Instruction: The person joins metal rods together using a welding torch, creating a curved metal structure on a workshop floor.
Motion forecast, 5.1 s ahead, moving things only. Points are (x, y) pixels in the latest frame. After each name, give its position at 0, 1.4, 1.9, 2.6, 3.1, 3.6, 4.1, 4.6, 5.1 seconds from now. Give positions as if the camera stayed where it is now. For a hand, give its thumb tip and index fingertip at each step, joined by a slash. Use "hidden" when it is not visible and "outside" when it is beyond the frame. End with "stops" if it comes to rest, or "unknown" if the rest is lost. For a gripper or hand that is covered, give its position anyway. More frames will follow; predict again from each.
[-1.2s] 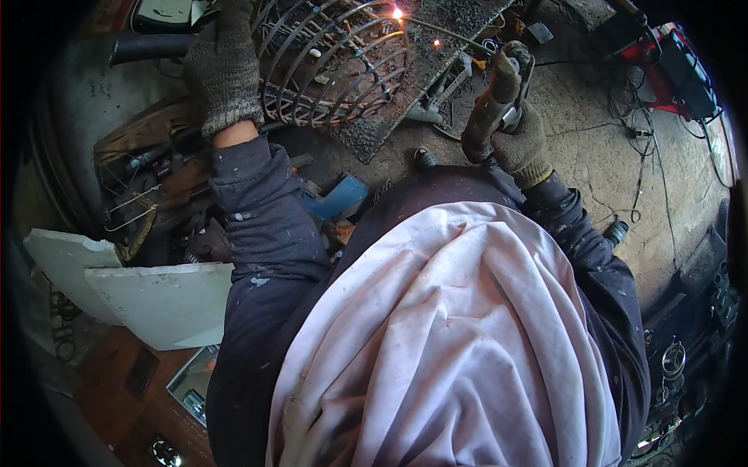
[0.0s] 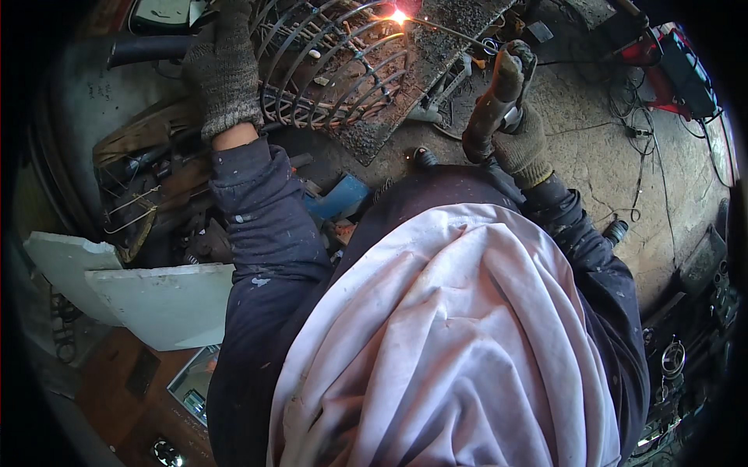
left hand: (249, 4)/(236, 17) (260, 20)/(240, 18) (250, 32)/(233, 18) (248, 8)/(240, 11) (237, 37)/(227, 23) (232, 34)/(223, 20) (220, 35)/(214, 32) (212, 27)/(216, 34) (216, 37)/(216, 44)
right hand: (482, 128)/(484, 98) (482, 125)/(485, 106) (493, 124)/(492, 93) (488, 139)/(488, 106) (481, 129)/(483, 121) (491, 122)/(493, 100) (490, 132)/(495, 100) (480, 134)/(482, 99) (481, 134)/(484, 99)

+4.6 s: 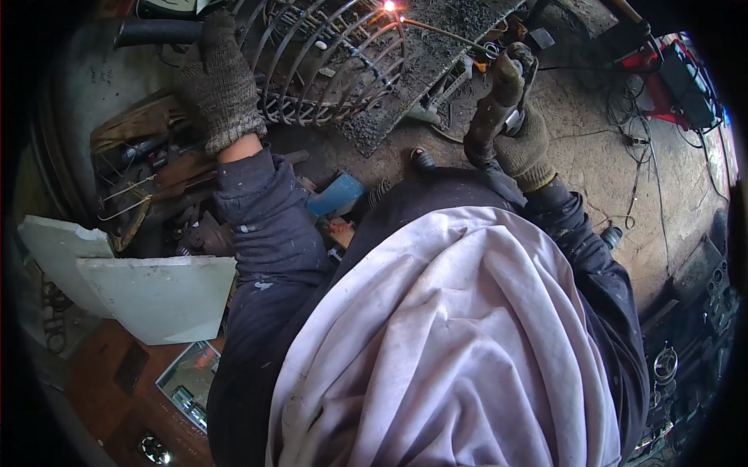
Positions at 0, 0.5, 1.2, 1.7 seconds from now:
welding electrode holder with rod: (504, 96) (499, 94) (516, 90) (549, 67)
curved metal rod cage: (324, 58) (324, 59) (322, 54) (355, 1)
left hand: (222, 13)/(223, 22) (223, 24)/(222, 32) (235, 21)/(210, 15) outside
right hand: (480, 135)/(484, 100) (481, 135)/(485, 101) (496, 122)/(500, 102) (522, 104)/(527, 82)

